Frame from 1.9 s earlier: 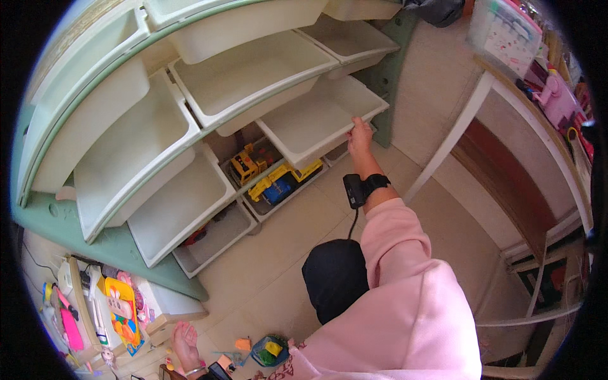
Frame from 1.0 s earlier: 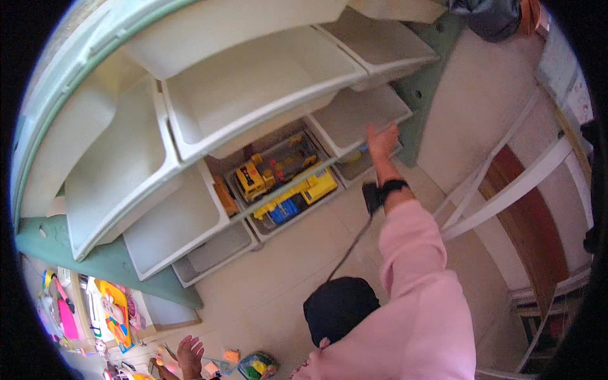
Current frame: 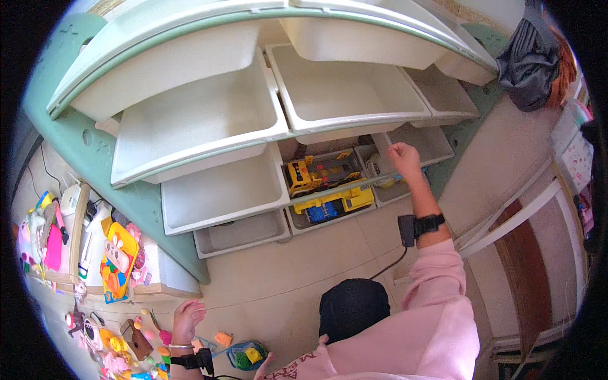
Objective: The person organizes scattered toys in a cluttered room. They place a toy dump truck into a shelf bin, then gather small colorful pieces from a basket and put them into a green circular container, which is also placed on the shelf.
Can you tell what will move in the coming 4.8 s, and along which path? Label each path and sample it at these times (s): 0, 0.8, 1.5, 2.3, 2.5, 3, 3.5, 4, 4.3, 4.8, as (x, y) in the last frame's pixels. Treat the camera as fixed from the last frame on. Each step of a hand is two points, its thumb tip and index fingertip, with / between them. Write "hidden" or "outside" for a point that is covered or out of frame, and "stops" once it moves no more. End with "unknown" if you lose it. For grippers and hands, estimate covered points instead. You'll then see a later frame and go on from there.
large white plastic bin: (171, 57) (171, 57) (171, 31) (146, 21) (317, 344) (379, 252) (383, 192) (349, 195) (351, 192) (353, 187)
left hand: (194, 304)/(197, 301) (145, 315)/(156, 314) unknown
right hand: (389, 150)/(390, 148) (406, 21)/(399, 46) (207, 30)/(186, 62) (517, 62)/(465, 103) (488, 323)/(457, 331) (441, 261)/(427, 273) (426, 212)/(417, 221) (384, 174)/(378, 181) (379, 176)/(373, 181) (290, 204)/(292, 195)

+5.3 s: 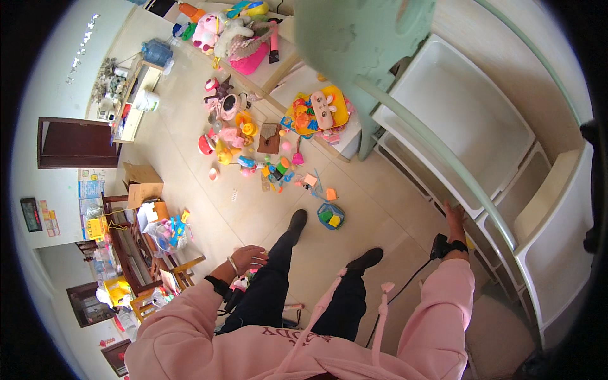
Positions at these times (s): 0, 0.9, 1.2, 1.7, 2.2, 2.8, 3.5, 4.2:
left hand: (258, 251)/(264, 250) (110, 168)/(124, 161) (81, 213)/(93, 202) (139, 246)/(141, 247) (129, 209)/(131, 210) (121, 167)/(121, 167) (126, 99)/(126, 101) (155, 49)/(159, 50)
right hand: (446, 203)/(462, 202) (105, 200)/(98, 185) (138, 168)/(140, 159) (227, 153)/(230, 155) (188, 167)/(189, 172) (159, 117)/(161, 119) (142, 154)/(145, 156) (146, 54)/(151, 51)

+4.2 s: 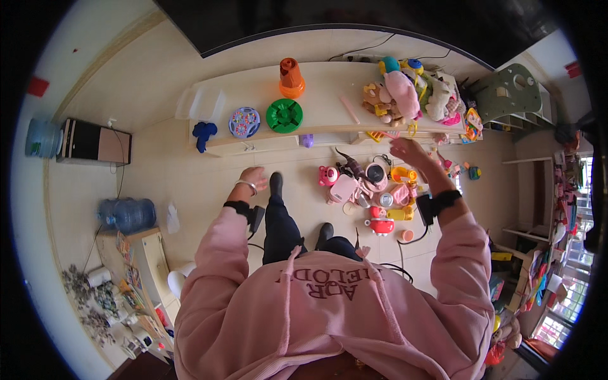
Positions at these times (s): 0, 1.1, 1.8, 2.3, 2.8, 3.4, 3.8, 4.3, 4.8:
orange beehive tree-trunk toy: (291, 79) (316, 99) (401, 254) (411, 335) (449, 344) (505, 293) (525, 249) (545, 197) (545, 163)
green round toy base: (284, 115) (283, 125) (370, 172) (441, 262) (484, 276) (504, 240) (509, 211) (534, 178) (539, 179)
left hand: (262, 167)/(261, 168) (275, 118)/(271, 121) (357, 174)/(363, 173) (440, 268)/(437, 265) (487, 277)/(484, 274) (504, 242)/(501, 239) (508, 216)/(505, 214) (535, 182)/(533, 178) (539, 187)/(536, 181)
right hand: (392, 152)/(392, 143) (342, 97)/(349, 89) (425, 302)/(433, 285) (407, 370)/(412, 361) (442, 370)/(445, 364) (510, 316)/(509, 311) (535, 265)/(535, 260) (560, 207)/(556, 201) (561, 167)/(556, 163)

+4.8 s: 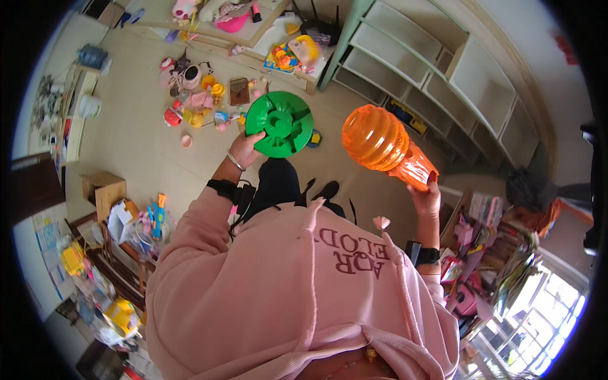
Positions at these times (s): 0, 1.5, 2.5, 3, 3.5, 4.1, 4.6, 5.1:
orange beehive tree-trunk toy: (388, 147) (308, 148) (163, 136) (108, 231) (103, 239) (114, 245) (117, 235) (156, 210)
green round toy base: (279, 123) (236, 155) (148, 245) (135, 275) (120, 276) (105, 286) (124, 226) (170, 185)
left hand: (262, 133)/(268, 123) (231, 170)/(238, 159) (165, 250)/(163, 245) (152, 276)/(151, 271) (136, 271)/(138, 268) (122, 266)/(121, 274) (138, 207)/(143, 205) (175, 175)/(179, 174)
right hand: (431, 181)/(423, 166) (363, 133)/(352, 114) (169, 107)/(166, 100) (88, 212)/(88, 215) (88, 242)/(94, 245) (100, 251)/(107, 255) (113, 252)/(119, 253) (154, 220)/(161, 224)

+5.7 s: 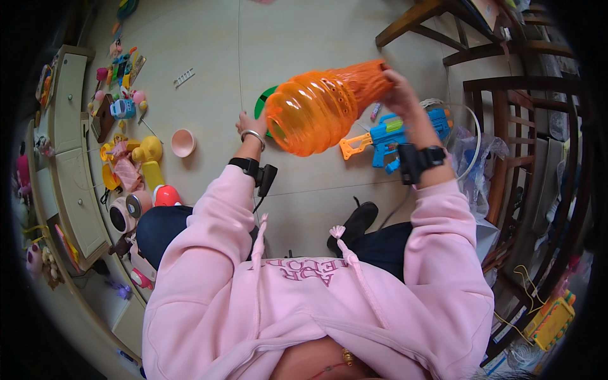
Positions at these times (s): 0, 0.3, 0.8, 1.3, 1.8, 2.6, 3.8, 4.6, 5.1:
orange beehive tree-trunk toy: (325, 106) (268, 106) (229, 100) (221, 108) (202, 90) (236, 81) (303, 96) (247, 99) (255, 103)
green round toy base: (267, 106) (267, 106) (267, 106) (286, 104) (316, 59) (312, 87) (302, 105) (302, 105) (295, 106)
left hand: (265, 102)/(267, 103) (227, 79)/(265, 78) (183, 97)/(205, 86) (173, 104)/(194, 94) (158, 97)/(180, 81) (173, 82)/(202, 64) (291, 133)/(280, 92) (248, 118)/(235, 101) (254, 120)/(248, 106)
right hand: (379, 72)/(368, 69) (300, 97)/(290, 95) (302, 107)/(308, 106) (298, 105)/(305, 99) (334, 64)/(331, 55) (321, 105)/(320, 107) (312, 92)/(310, 83) (292, 106)/(302, 93) (308, 111)/(324, 94)

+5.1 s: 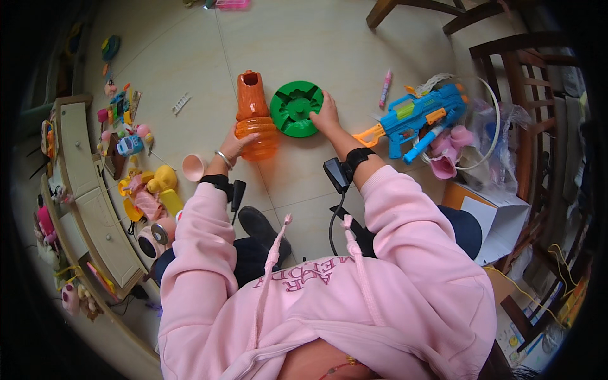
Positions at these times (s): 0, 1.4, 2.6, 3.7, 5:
blue and orange water gun: (415, 114) (414, 111) (354, 107) (350, 119) (350, 119)
blue toy wand: (425, 142) (441, 127) (376, 130) stops
pink plastic toy: (449, 150) (449, 150) (442, 146) (163, 130) (196, 181)
white wicker basket: (453, 114) (453, 114) (453, 114) (447, 119) (418, 124)
left hand: (256, 134)/(248, 120) (388, 146)/(384, 125) (344, 145)/(334, 129) (177, 121)/(176, 122) (382, 178)/(400, 159)
right hand: (312, 112)/(325, 90) (420, 133)/(432, 133) (451, 138)/(453, 138) (403, 123)/(413, 118) (405, 134)/(404, 128)

